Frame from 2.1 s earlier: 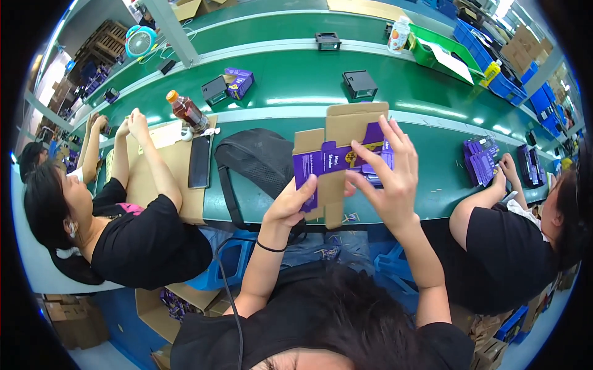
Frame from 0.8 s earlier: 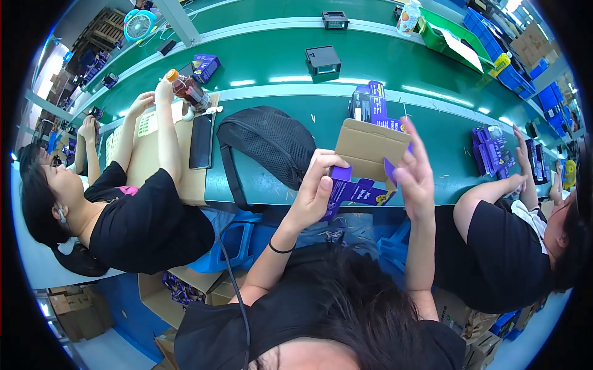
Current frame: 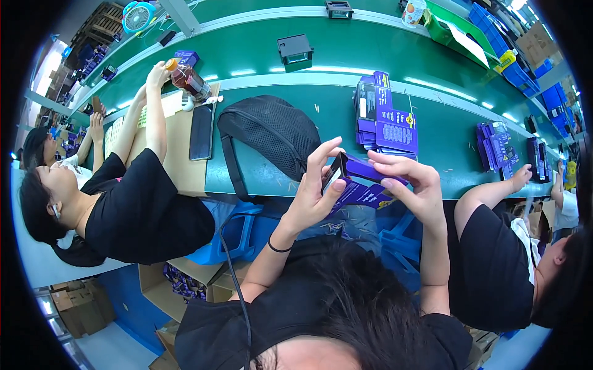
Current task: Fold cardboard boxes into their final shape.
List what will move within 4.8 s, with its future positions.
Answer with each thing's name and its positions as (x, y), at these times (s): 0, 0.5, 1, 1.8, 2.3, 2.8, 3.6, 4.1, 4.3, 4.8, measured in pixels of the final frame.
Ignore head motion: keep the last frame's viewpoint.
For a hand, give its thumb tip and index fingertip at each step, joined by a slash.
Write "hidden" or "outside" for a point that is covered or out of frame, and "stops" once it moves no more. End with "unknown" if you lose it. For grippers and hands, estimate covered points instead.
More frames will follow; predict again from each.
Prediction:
purple cardboard box: (359, 183) (364, 192) (365, 187) (334, 144) (347, 162) (352, 41) (300, 50) stops
purple cardboard box: (389, 118) (389, 118) (389, 118) (389, 118) (389, 118) (389, 118) (393, 139) (362, 149) (359, 148) (366, 158)
left hand: (344, 178)/(341, 144) (349, 179)/(358, 163) (349, 174)/(360, 165) (323, 142)/(329, 131) (343, 180)/(345, 156) (289, 109)/(260, 78) (356, 136)/(358, 92) (321, 164)/(343, 122) (336, 181)/(331, 112) (337, 163)/(347, 148)
right hand: (385, 187)/(377, 174) (387, 196)/(375, 178) (383, 188)/(373, 170) (349, 151)/(347, 136) (366, 177)/(366, 168) (383, 43)/(381, 39) (420, 135)/(413, 117) (362, 169)/(381, 163) (365, 174)/(400, 146) (386, 171)/(390, 149)

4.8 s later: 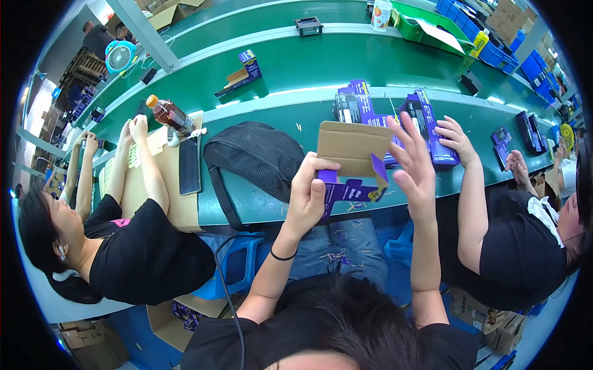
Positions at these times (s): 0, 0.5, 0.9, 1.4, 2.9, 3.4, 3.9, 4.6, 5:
purple cardboard box: (352, 168) (355, 190) (347, 196) (342, 204) (341, 194) (322, 168) (184, 100) stops
purple cardboard box: hidden (339, 130) (339, 130) (339, 130) (339, 130) (339, 130) (339, 130) (336, 171) (332, 169)
left hand: (323, 178)/(333, 162) (328, 185)/(323, 166) (327, 193)/(320, 156) (321, 186)/(335, 180) (352, 212)/(346, 189) (321, 188)/(306, 158) (312, 186)/(320, 166) (317, 187)/(332, 158) (302, 204)/(311, 152)
right hand: (376, 178)/(377, 154) (379, 184)/(369, 174) (369, 191)/(360, 179) (366, 213)/(351, 195) (353, 207)/(355, 201) (349, 154)/(347, 137) (347, 162)/(344, 130) (370, 144)/(359, 124) (335, 195)/(343, 173)

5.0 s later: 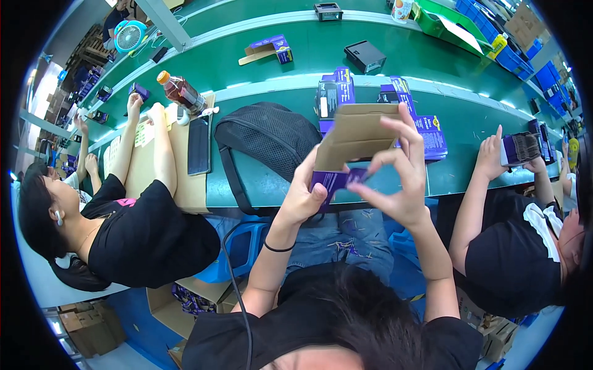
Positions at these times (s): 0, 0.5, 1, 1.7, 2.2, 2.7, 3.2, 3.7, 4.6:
purple cardboard box: (354, 155) (366, 156) (370, 175) (366, 188) (358, 189) (365, 198) (373, 204) (353, 193) (361, 184)
left hand: (323, 189)/(331, 136) (341, 205)/(335, 139) (345, 184)/(350, 164) (349, 195)/(336, 152) (345, 188)/(350, 167) (344, 184)/(359, 175) (356, 192)/(367, 182) (341, 187)/(351, 182) (356, 199)/(359, 188)
right hand: (355, 183)/(366, 161) (365, 192)/(388, 154) (404, 172)/(393, 148) (396, 193)/(383, 171) (386, 204)/(371, 185) (393, 204)/(386, 186) (399, 200)/(397, 191) (383, 207)/(384, 192) (378, 199)/(374, 195)

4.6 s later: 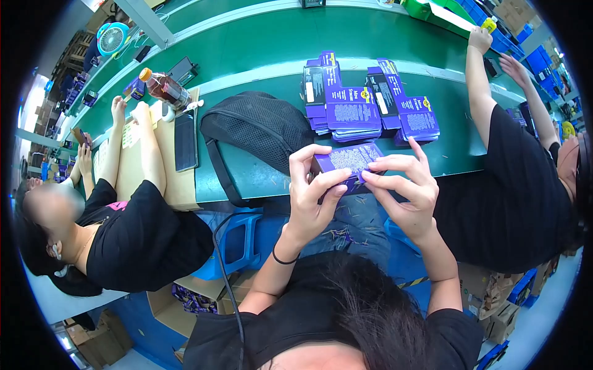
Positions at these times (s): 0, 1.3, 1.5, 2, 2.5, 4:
purple cardboard box: (350, 166) (300, 3) stops
purple cardboard box: (345, 102) (345, 102) (345, 102) (350, 93) (346, 131) (348, 143)
left hand: (348, 184)/(350, 172) (286, 160)/(254, 133) (295, 158)/(264, 128) (303, 157)/(275, 125) (326, 159)/(346, 132) (331, 171)/(311, 128)
right hand: (371, 183)/(366, 178) (345, 131)/(343, 99) (354, 134)/(351, 108) (372, 110)/(367, 96) (379, 107)/(379, 82) (485, 108)/(482, 54)

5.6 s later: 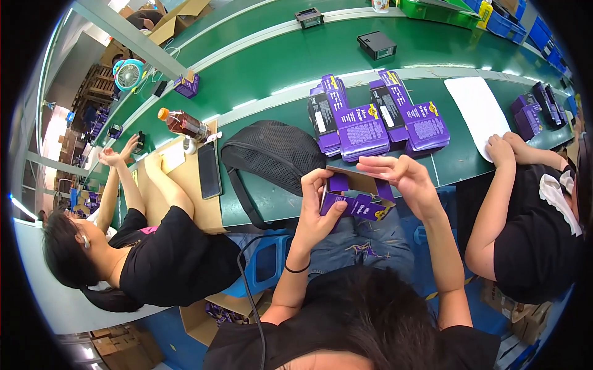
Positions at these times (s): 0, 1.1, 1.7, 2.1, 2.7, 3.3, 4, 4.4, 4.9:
purple cardboard box: (357, 196) (349, 217) (349, 218) (351, 220) (352, 214) (339, 206) (325, 207) (303, 212) (269, 222)
left hand: (344, 196)/(323, 168) (351, 213)/(324, 166) (354, 213)/(342, 172) (355, 209)/(357, 178) (344, 204)/(350, 190) (346, 204)/(340, 188) (344, 212)/(336, 195) (342, 209)/(331, 194) (345, 212)/(337, 196)
right hand: (382, 191)/(380, 173) (380, 207)/(372, 190) (382, 209)/(378, 203) (383, 209)/(380, 204) (383, 212)/(377, 198) (367, 207)/(364, 192) (364, 214)/(362, 208) (358, 203)/(352, 197) (360, 206)/(360, 207)

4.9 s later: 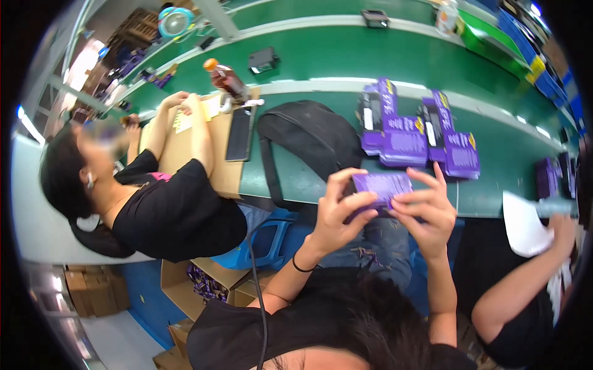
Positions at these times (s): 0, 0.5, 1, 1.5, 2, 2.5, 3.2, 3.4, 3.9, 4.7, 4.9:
purple cardboard box: (380, 191) (329, 222) (328, 220) (470, 142) (396, 47) (329, 42) stops
purple cardboard box: (395, 129) (395, 129) (395, 129) (395, 129) (395, 129) (395, 129) (399, 144) (403, 153) (410, 157) (404, 194) (405, 197)
left hand: (378, 211)/(377, 194) (387, 213)/(391, 198) (391, 213)/(397, 196) (420, 348)/outside (410, 365)/outside (373, 188)/(382, 160) (370, 182)/(408, 152) (367, 182)/(391, 147) (397, 195)/(382, 140) (389, 184)/(393, 174) (391, 187)/(393, 173)
right hand: (394, 210)/(395, 210) (400, 212)/(402, 196) (399, 210)/(399, 186) (445, 174)/(437, 159) (424, 59)/(415, 63) (396, 179)/(397, 145) (432, 149)/(441, 126) (409, 170)/(426, 149) (416, 189)/(435, 153) (436, 194)/(442, 172) (431, 193)/(435, 171)

